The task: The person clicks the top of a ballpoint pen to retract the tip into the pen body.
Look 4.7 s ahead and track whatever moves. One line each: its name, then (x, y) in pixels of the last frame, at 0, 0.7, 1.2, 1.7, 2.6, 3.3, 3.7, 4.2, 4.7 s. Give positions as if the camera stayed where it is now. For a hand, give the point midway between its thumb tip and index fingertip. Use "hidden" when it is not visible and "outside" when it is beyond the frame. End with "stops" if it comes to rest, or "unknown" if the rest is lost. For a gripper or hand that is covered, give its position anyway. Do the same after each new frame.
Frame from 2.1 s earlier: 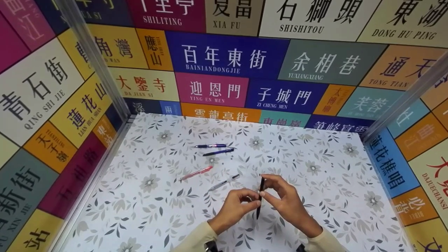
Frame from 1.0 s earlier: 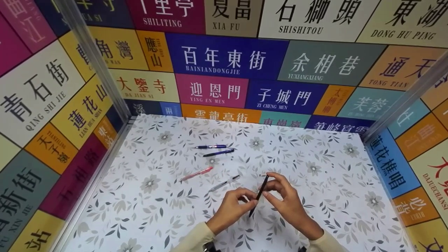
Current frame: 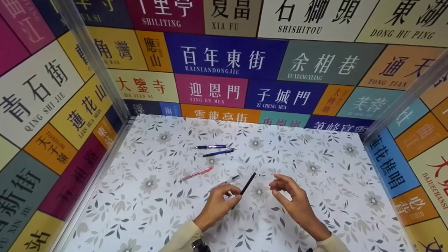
black pen: (244, 191) (228, 190) (219, 189) (212, 187) (206, 184) (202, 184) stops
left hand: (246, 191) (232, 188) (223, 186) (217, 184) (210, 184) (207, 182) (206, 180) (215, 183) (221, 184)
right hand: (277, 180) (281, 184) (282, 184) (283, 185) (283, 186) (282, 186) (283, 185) (286, 186) (292, 189)

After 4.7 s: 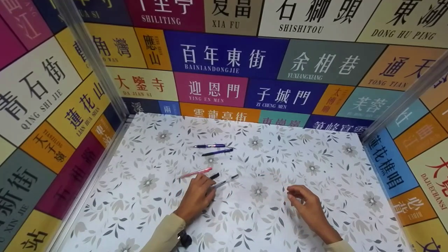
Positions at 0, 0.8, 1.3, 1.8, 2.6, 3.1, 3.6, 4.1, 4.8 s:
clear pen with black ends: (223, 183) (223, 183) (223, 183) (224, 183) (231, 183) (238, 185) (245, 186) (251, 187) (259, 189)
left hand: (220, 183) (223, 182) (225, 182) (224, 182) (232, 183) (238, 184) (243, 185) (248, 187) (256, 190)
right hand: (291, 189) (297, 190) (297, 191) (296, 190) (295, 189) (291, 189) (286, 188) (283, 186) (281, 183)

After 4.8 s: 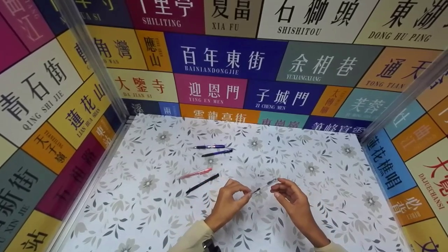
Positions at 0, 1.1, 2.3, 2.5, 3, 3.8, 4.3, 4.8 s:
clear pen with black ends: (259, 189) (259, 193) (261, 196) (261, 196) (262, 197) (261, 197) stops
left hand: (256, 190) (260, 194) (264, 200) (264, 200) stops
right hand: (280, 183) (275, 179) (268, 182) (268, 182) (268, 182) (267, 183) stops

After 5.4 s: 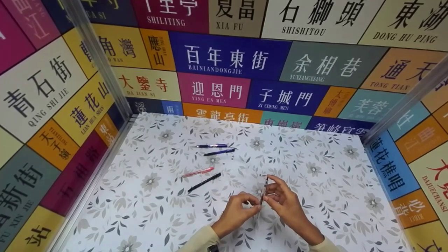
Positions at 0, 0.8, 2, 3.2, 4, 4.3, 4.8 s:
clear pen with black ends: (262, 197) (259, 195) (250, 191) stops
left hand: (266, 202) (260, 198) (251, 192) (249, 187) (247, 186) (243, 183) (233, 176)
right hand: (269, 183) (274, 182) (284, 186) (285, 188) (287, 192) stops

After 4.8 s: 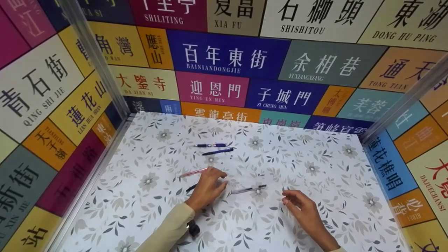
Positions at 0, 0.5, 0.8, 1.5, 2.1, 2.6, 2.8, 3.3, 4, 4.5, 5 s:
left hand: (231, 176) (221, 168) (217, 167) (215, 162) (214, 158) (214, 154) (215, 154) (218, 152) (217, 152) (216, 154) (221, 154)

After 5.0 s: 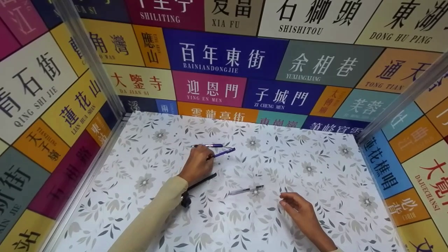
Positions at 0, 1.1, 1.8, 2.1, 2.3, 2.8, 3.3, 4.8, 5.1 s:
blue pen: (220, 154) (237, 166) (250, 178) (255, 182) (257, 184) (260, 186) (262, 188) (270, 192) (269, 194)
left hand: (218, 155) (236, 166) (249, 177) (253, 182) (254, 183) (258, 186) (260, 188) (268, 195) (269, 200)
right hand: (284, 195) (285, 195) (282, 194) (280, 193) (279, 192) (279, 189) (280, 186) stops

